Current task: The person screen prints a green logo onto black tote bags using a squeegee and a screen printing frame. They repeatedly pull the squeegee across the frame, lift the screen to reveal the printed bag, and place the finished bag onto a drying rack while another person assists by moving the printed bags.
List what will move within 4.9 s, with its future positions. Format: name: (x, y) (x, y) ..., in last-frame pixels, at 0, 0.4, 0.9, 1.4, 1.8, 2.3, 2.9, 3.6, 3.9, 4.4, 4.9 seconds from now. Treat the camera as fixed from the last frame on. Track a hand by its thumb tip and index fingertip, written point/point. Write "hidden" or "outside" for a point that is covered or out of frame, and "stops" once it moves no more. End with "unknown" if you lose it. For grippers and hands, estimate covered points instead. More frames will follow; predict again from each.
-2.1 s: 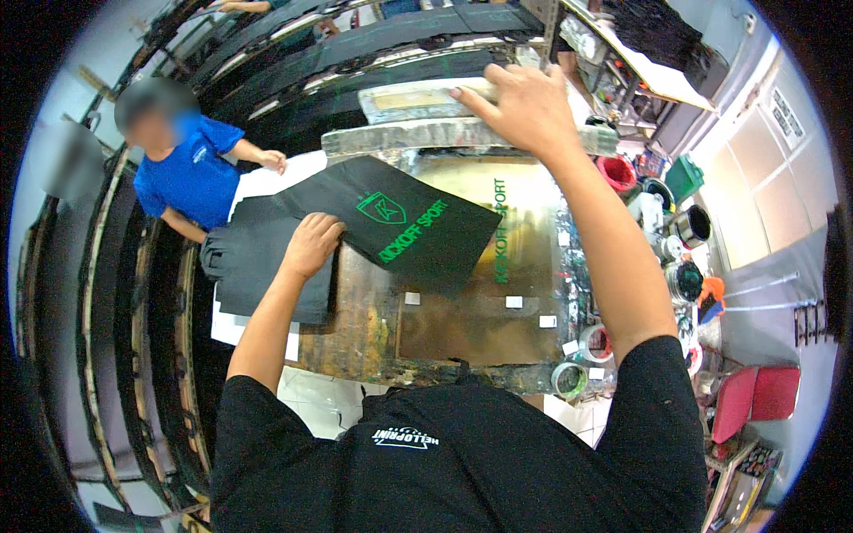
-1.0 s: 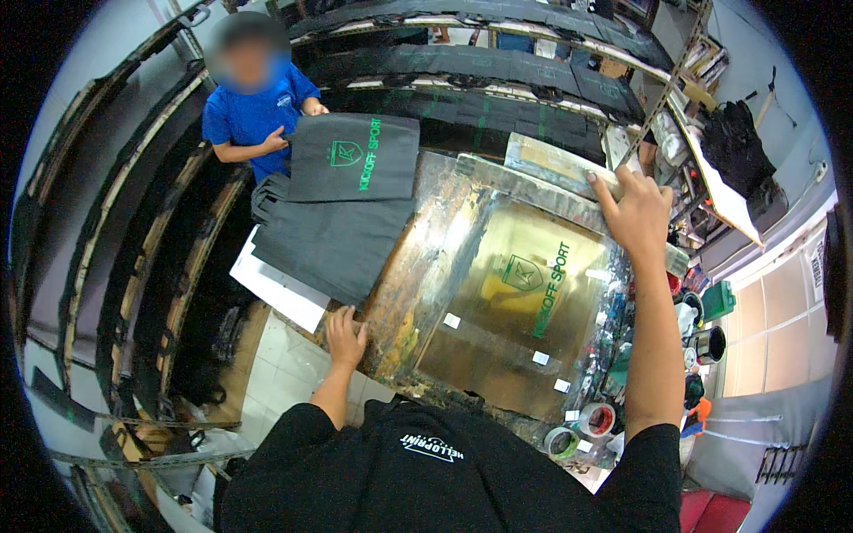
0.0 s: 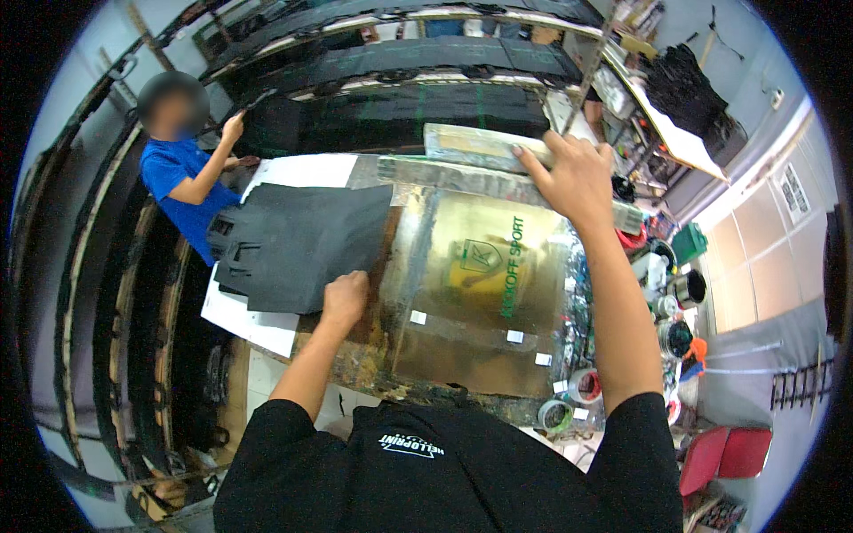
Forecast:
black tote bag: (315, 247) (423, 265) (464, 258) (486, 268) (487, 262) (392, 237) stops
wooden squeegee: (496, 149) (499, 155) (500, 150) (498, 151) (498, 148) (495, 186) (486, 286) (477, 297) (487, 240) (492, 191) (493, 187)
screen printing frame with green ink: (493, 181) (503, 193) (504, 191) (504, 192) (502, 186) (497, 219) (489, 252) (489, 251) (490, 259) (489, 263) (489, 255)
left hand: (362, 282)/(360, 284) (490, 322)/(482, 302) (483, 306)/(485, 281) (507, 323)/(510, 297) (504, 354)/(502, 320) (434, 269)/(443, 248) (385, 303)/(418, 312) (384, 301)/(413, 313) (385, 304)/(413, 320) (388, 311)/(411, 331) (436, 247)/(421, 251)
right hand: (518, 153)/(553, 157) (520, 158)/(551, 159) (518, 153)/(551, 151) (518, 152)/(551, 151) (519, 152)/(554, 155) (513, 190)/(546, 188) (517, 308)/(518, 280) (507, 317)/(510, 291) (512, 258)/(514, 232) (514, 206)/(516, 182) (522, 204)/(520, 181)

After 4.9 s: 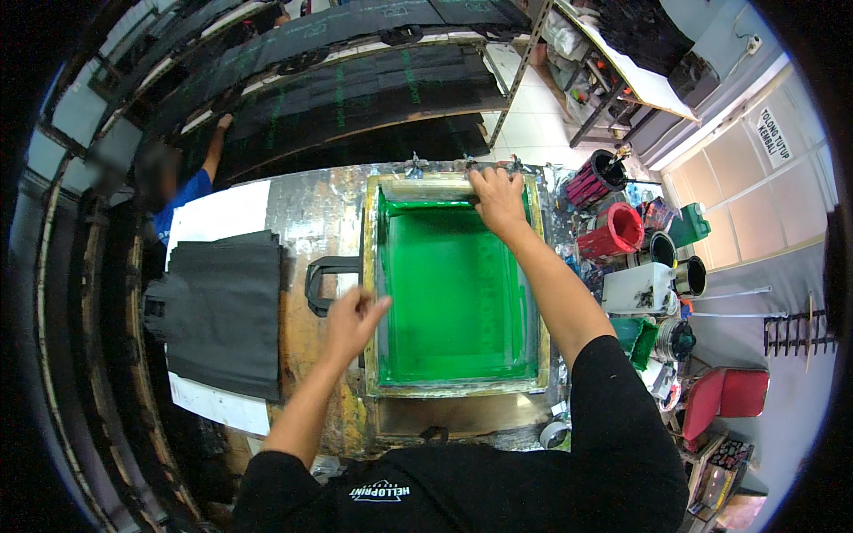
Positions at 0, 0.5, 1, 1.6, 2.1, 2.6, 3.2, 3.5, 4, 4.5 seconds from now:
black tote bag: (331, 280) (331, 280) (331, 280) (331, 280) (331, 280) (331, 280) (331, 280) (450, 285) (455, 299) (301, 339)
wooden squeegee: (440, 189) (441, 192) (443, 266) (444, 344) (445, 366) (445, 368) (439, 185) (436, 164) (432, 153) (437, 160)
screen printing frame with green ink: (453, 282) (453, 282) (453, 282) (453, 282) (452, 284) (456, 286) (468, 243) (465, 223) (461, 213) (455, 218)
left hand: (387, 302)/(370, 305) (429, 197)/(404, 191) (430, 280)/(406, 272) (433, 370)/(411, 359) (393, 393)/(360, 364) (388, 397)/(358, 366) (362, 309)/(312, 285) (387, 354)/(351, 341) (369, 334)/(355, 323) (195, 331)/(181, 323)
right hand: (480, 204)/(473, 176) (476, 197)/(468, 181) (482, 270)/(474, 258) (486, 359)/(479, 350) (479, 386)/(476, 367) (484, 389)/(479, 366) (481, 235)/(533, 201) (482, 203)/(536, 170) (481, 190)/(529, 159) (481, 202)/(535, 172)

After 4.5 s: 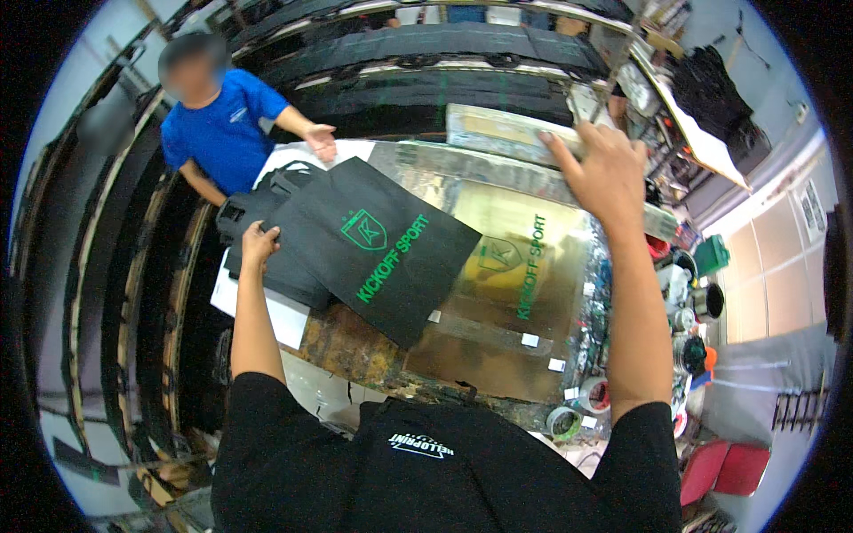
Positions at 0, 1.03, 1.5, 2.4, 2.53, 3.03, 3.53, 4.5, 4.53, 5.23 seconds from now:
black tote bag: (378, 248) (274, 144) (274, 144) hidden hidden hidden hidden hidden hidden hidden
wooden squeegee: (522, 136) (531, 144) (515, 181) (488, 318) (488, 321) (495, 327) (502, 328) stops
screen printing frame with green ink: (526, 180) (529, 179) (527, 215) (522, 251) (520, 252) (521, 258) (516, 255) stops
greenish tape roll: (564, 424) (564, 424) (564, 424) (564, 424) (564, 424) (564, 424) (557, 415) (544, 372) stops
left hand: (277, 229)/(264, 221) (401, 332)/(388, 332) (430, 296)/(427, 289) (423, 298)/(439, 307) (430, 301)/(444, 310) (446, 304)/(449, 309) (444, 300)/(445, 304) (443, 299)/(440, 305) (442, 299)/(438, 306) (461, 389)/(464, 386)
right hand: (546, 139)/(581, 141) (551, 151)/(583, 154) (531, 184)/(566, 179) (511, 330)/(518, 305) (514, 335)/(515, 312) (503, 353)/(517, 330) (539, 433)/(541, 424) (640, 403)/(664, 401) (640, 402)/(662, 401) (683, 399)/(684, 402)

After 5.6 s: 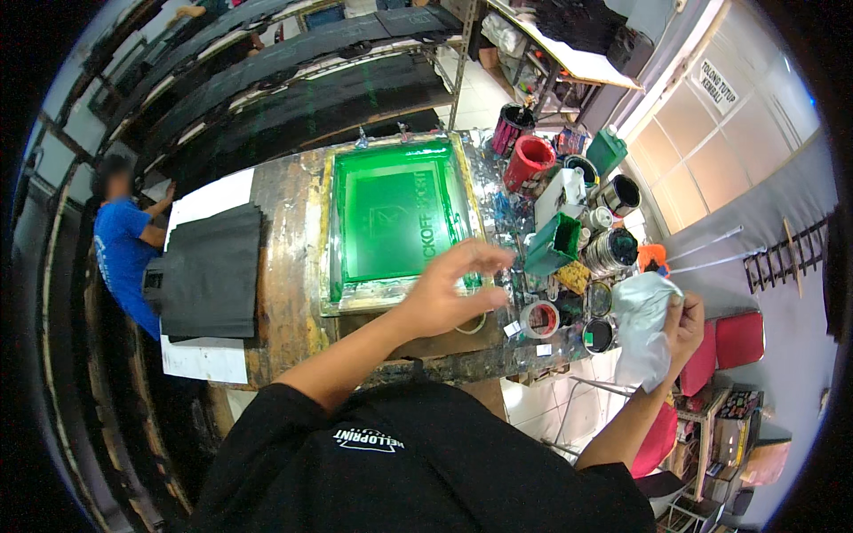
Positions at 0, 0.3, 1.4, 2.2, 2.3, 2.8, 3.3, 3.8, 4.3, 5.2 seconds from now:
white plastic ink bag: (644, 320) (525, 280) (426, 159) (456, 154) (456, 154) (430, 156) (385, 159) (376, 163) (376, 173) (539, 270)
left hand: (497, 302)/(502, 266) (518, 293)/(523, 257) (411, 158)/(424, 160) (452, 149)/(469, 150) (455, 148)/(473, 149) (426, 150)/(445, 148) (378, 157)/(396, 154) (365, 162)/(384, 159) (366, 178)/(385, 170) (530, 275)/(518, 243)
right hand: (666, 295)/(667, 299) (533, 245)/(538, 248) (417, 156)/(428, 155) (449, 146)/(464, 146) (449, 145)/(464, 144) (423, 147)/(438, 145) (374, 154)/(391, 149) (363, 159)/(378, 153) (360, 172)/(375, 166) (527, 294)/(525, 279)

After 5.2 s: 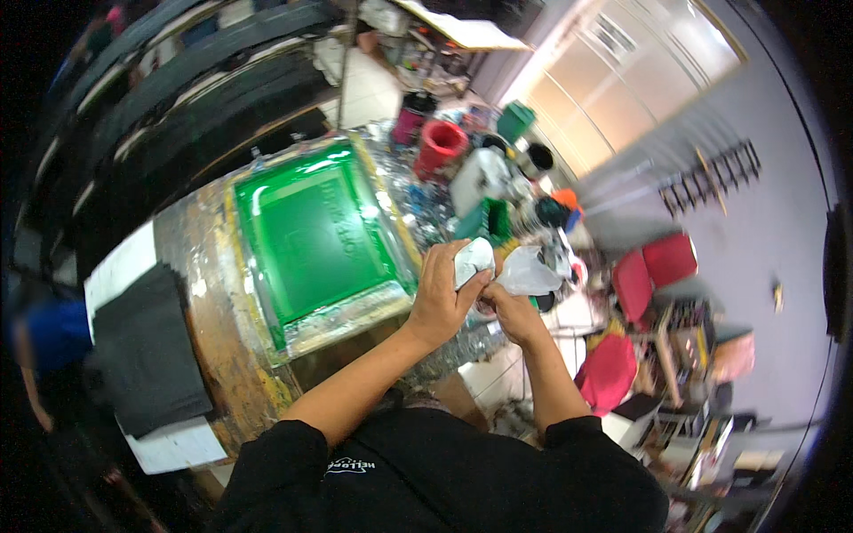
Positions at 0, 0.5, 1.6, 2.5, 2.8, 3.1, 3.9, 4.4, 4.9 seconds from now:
wooden squeegee: (346, 317) (346, 317) (346, 317) (346, 317) (336, 319) (326, 289) (326, 296) (309, 236) (287, 174)
white plastic ink bag: (490, 266) (557, 318) (511, 267) (511, 271) (511, 271) (511, 271) (511, 271) hidden hidden
left hand: (486, 276)/(467, 246) (549, 324)/(554, 296) (502, 271)/(488, 256) (450, 374)/(440, 358) (338, 376)/(340, 377) (267, 356)/(293, 358) (257, 348)/(287, 337) (258, 357)/(289, 344) (257, 365)/(291, 349)
right hand: (480, 289)/(471, 273) (530, 339)/(541, 309) (512, 278)/(518, 267) (453, 339)/(464, 303) (368, 333)/(345, 310) (356, 284)/(341, 270) (361, 296)/(345, 270) (337, 237)/(322, 218) (313, 173)/(299, 152)

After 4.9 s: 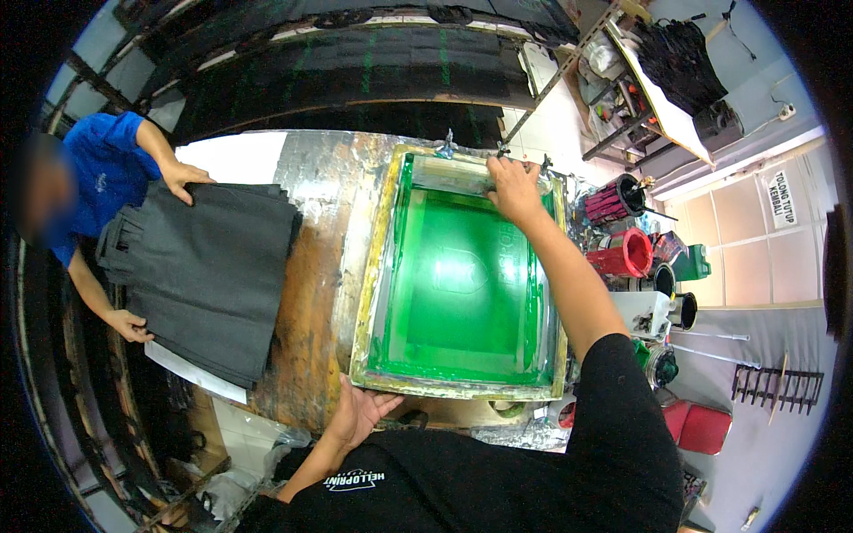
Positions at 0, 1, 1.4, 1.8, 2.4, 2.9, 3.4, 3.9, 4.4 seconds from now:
wooden squeegee: (467, 179) (471, 165) (471, 162) (468, 170) (471, 163) (471, 171) (479, 158) (468, 168) (469, 171)
right hand: (492, 194)/(491, 165) (494, 178)/(495, 151) (496, 178)/(496, 147) (495, 186)/(494, 154) (495, 183)/(496, 152) (496, 185)/(495, 156) (503, 179)/(503, 149) (494, 185)/(493, 155) (494, 186)/(495, 156)

